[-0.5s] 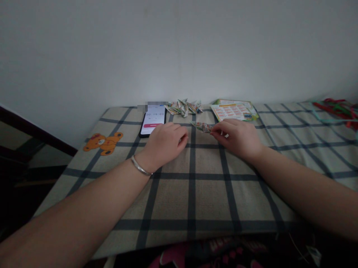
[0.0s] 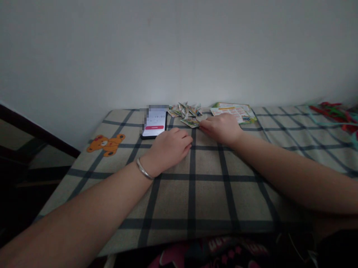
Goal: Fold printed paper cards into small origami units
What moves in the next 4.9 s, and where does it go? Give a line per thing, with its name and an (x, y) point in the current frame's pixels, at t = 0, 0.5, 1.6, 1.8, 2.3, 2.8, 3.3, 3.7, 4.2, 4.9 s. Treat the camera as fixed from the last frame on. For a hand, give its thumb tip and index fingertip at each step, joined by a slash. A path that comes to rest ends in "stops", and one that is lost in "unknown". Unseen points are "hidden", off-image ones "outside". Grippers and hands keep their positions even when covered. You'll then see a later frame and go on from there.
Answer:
folded paper origami unit: (191, 122) (190, 115) stops
printed calendar card with QR code: (229, 113) (229, 113) (225, 116) (226, 115) (228, 115) (227, 115) (226, 113) (225, 114) (224, 116) (205, 133)
left hand: (190, 145)/(188, 145) (189, 145)/(188, 144) (189, 145)/(189, 143) (190, 145)/(189, 143) (190, 145)/(190, 144) (190, 145)/(190, 143) (190, 144)/(190, 143) (190, 145)/(189, 143) (190, 145)/(189, 143) (184, 140)/(191, 136)
right hand: (203, 126)/(206, 127) (204, 118)/(203, 121) (223, 128)/(225, 119) (222, 127)/(224, 121) (224, 124)/(224, 123) (219, 127)/(222, 120) (227, 120)/(227, 122) (225, 123)/(227, 123) (223, 126)/(227, 128) (210, 151)/(212, 152)

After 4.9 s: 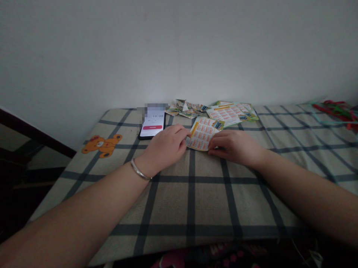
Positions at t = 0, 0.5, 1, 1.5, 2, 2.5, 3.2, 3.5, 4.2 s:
printed calendar card with QR code: (204, 134) (197, 152) (201, 159) (201, 152) (203, 148) (204, 148) (204, 149) (204, 151) (205, 155)
left hand: (183, 141)/(190, 137) (185, 141)/(191, 139) (191, 148)/(195, 142) (194, 140)/(195, 143) (195, 148)/(197, 143) (193, 148)/(197, 140) (194, 149)/(192, 136) (194, 150)/(193, 139) (193, 151)/(194, 142)
right hand: (210, 152)/(212, 153) (214, 164)/(213, 166) (217, 171)/(218, 171) (208, 152)/(212, 152) (209, 141)/(212, 142) (207, 140)/(207, 136) (205, 146)/(210, 139) (207, 147)/(214, 142) (209, 153)/(206, 143)

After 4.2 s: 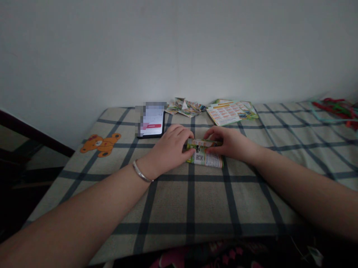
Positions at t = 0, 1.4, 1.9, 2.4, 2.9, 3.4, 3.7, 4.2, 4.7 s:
printed calendar card with QR code: (204, 153) (202, 148) (202, 147) (202, 145) (202, 144) (202, 144) (201, 142) stops
left hand: (193, 149)/(193, 141) (191, 137)/(194, 134) (193, 140)/(195, 135) (193, 138)/(194, 135) (193, 138)/(194, 134) (192, 137)/(192, 134) (192, 135)/(191, 132) (187, 132)/(189, 129) (185, 130)/(189, 129)
right hand: (208, 151)/(205, 141) (209, 139)/(210, 140) (210, 137)/(212, 137) (209, 136)/(212, 136) (210, 135)/(212, 135) (210, 134)/(210, 132) (208, 137)/(208, 129) (209, 135)/(210, 126) (209, 134)/(212, 130)

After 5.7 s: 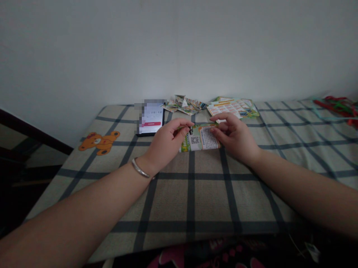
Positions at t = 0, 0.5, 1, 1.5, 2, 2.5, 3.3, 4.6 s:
left hand: (186, 129)/(193, 125) (191, 131)/(192, 124) (183, 125)/(188, 120) (182, 127)/(189, 123) (183, 132)/(189, 129) (185, 135)/(189, 135) (185, 138)/(191, 141) (185, 158)/(197, 149)
right hand: (211, 130)/(211, 124) (212, 128)/(212, 123) (208, 132)/(214, 125) (208, 133)/(209, 127) (208, 135)/(209, 131) (208, 137)/(207, 134) stops

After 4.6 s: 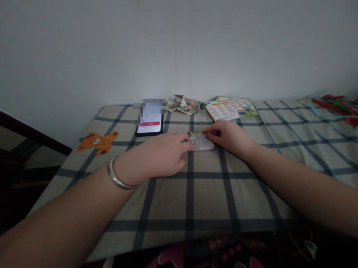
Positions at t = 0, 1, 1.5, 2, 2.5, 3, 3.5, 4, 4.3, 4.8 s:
left hand: (184, 157)/(195, 148) (184, 160)/(198, 153) (181, 158)/(193, 156) (180, 155)/(188, 155) (176, 153)/(183, 158) (174, 151)/(181, 156) (173, 151)/(180, 157) (181, 153)/(180, 157) (188, 154)/(196, 155) (183, 151)/(194, 155)
right hand: (207, 135)/(203, 134) (204, 153)/(201, 153) (204, 153)/(198, 154) (207, 153)/(200, 155) (211, 153)/(205, 156) (218, 153)/(211, 155) (224, 151)/(216, 155) (216, 154)/(211, 156) (209, 154)/(200, 154) (214, 153)/(207, 156)

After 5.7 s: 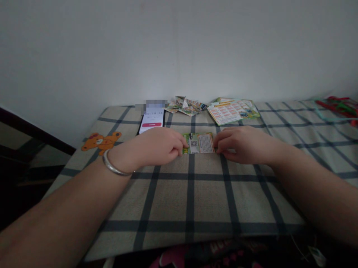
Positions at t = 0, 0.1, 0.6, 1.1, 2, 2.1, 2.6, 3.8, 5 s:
printed calendar card with QR code: (198, 143) (198, 143) (199, 143) (200, 142) (205, 146) (205, 147) (206, 148) (206, 154) (203, 148)
left hand: (179, 150)/(181, 156) (181, 150)/(182, 154) (188, 151)/(187, 150) (193, 154)/(188, 151) (188, 145)/(187, 147) (188, 146)/(186, 147) (189, 145)/(190, 146) (195, 151)/(192, 146) (193, 146)/(196, 143)
right hand: (226, 152)/(221, 156) (221, 153)/(218, 153) (213, 153)/(205, 147) (214, 150)/(210, 148) (219, 158)/(213, 159) (218, 161)/(211, 159) (221, 158)/(212, 162) (211, 167)/(209, 168) (208, 154)/(206, 153)

